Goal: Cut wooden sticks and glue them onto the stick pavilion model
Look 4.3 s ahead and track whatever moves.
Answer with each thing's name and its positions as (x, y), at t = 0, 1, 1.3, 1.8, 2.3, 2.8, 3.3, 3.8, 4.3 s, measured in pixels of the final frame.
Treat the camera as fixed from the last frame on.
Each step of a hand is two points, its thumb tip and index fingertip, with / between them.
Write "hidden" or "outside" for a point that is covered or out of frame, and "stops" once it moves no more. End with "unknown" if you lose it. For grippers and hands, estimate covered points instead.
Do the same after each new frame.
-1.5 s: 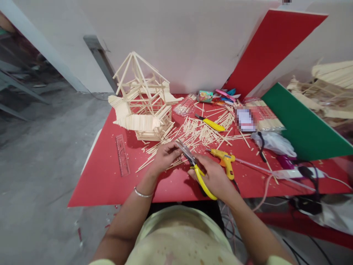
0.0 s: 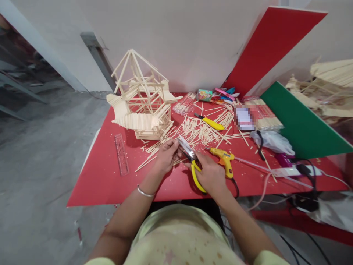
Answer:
left hand: (179, 141)/(180, 146) (177, 152)/(176, 140) (180, 144)/(182, 141) (180, 146)/(181, 140) (183, 147)/(182, 143) (180, 145)/(178, 142) (180, 147)/(176, 145) (180, 148)/(176, 146) (182, 148)/(179, 146)
right hand: (190, 164)/(195, 153) (195, 162)/(204, 150) (197, 163)/(204, 152) (197, 165)/(203, 154) (196, 166)/(200, 154) (192, 169)/(197, 155) (187, 168)/(191, 154) stops

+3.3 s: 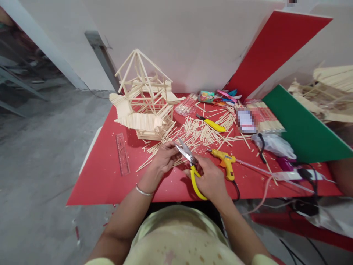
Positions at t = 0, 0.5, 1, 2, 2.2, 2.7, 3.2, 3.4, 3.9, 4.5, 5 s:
left hand: (182, 148)/(178, 146) (182, 149)/(178, 147) (183, 149)/(180, 147) (183, 148)/(183, 152) stops
right hand: (188, 169)/(193, 156) (188, 169)/(193, 156) (190, 168)/(194, 157) (188, 168)/(194, 155) (188, 168)/(194, 155) (195, 168)/(194, 157) (194, 167)/(194, 156) (194, 167)/(194, 156) (192, 171)/(191, 161) (197, 169)/(195, 156) (195, 167)/(194, 153)

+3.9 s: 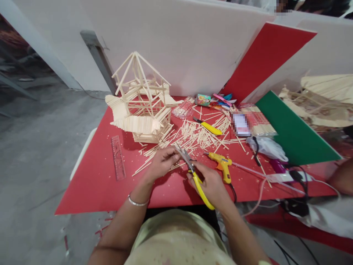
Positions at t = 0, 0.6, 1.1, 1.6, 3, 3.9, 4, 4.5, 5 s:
scissors with yellow and red handles: (194, 173) (193, 170) (191, 168) (191, 168) (190, 168) (189, 169) (189, 169) (188, 170) (185, 169)
left hand: (182, 156)/(185, 158) (182, 154)/(183, 157) (179, 153)/(183, 157) (179, 154)/(182, 159) (177, 152)/(180, 158) (177, 154)/(179, 161) (178, 154)/(178, 162) (177, 154)/(178, 161) (174, 155)/(174, 164)
right hand: (190, 175)/(189, 165) (195, 172)/(193, 159) (193, 171)/(192, 157) (193, 171)/(192, 157) (191, 170)/(188, 158) stops

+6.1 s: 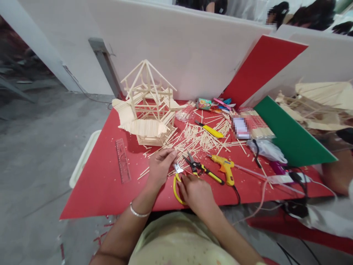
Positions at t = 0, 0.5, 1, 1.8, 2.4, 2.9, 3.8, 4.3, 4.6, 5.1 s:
yellow hot glue gun: (224, 164) (224, 164) (224, 164) (224, 164) (235, 151) (193, 113) (186, 113) stops
short wooden stick piece: (175, 151) (172, 147) (171, 141) (175, 144) (170, 139) (168, 136) (167, 133) stops
left hand: (176, 152)/(178, 152) (173, 149)/(176, 152) (170, 140)/(171, 144) (175, 144)/(174, 147) (170, 141)/(169, 146) (169, 138)/(168, 142) stops
right hand: (182, 181)/(184, 179) (177, 153)/(172, 147) (176, 146)/(173, 141) unknown

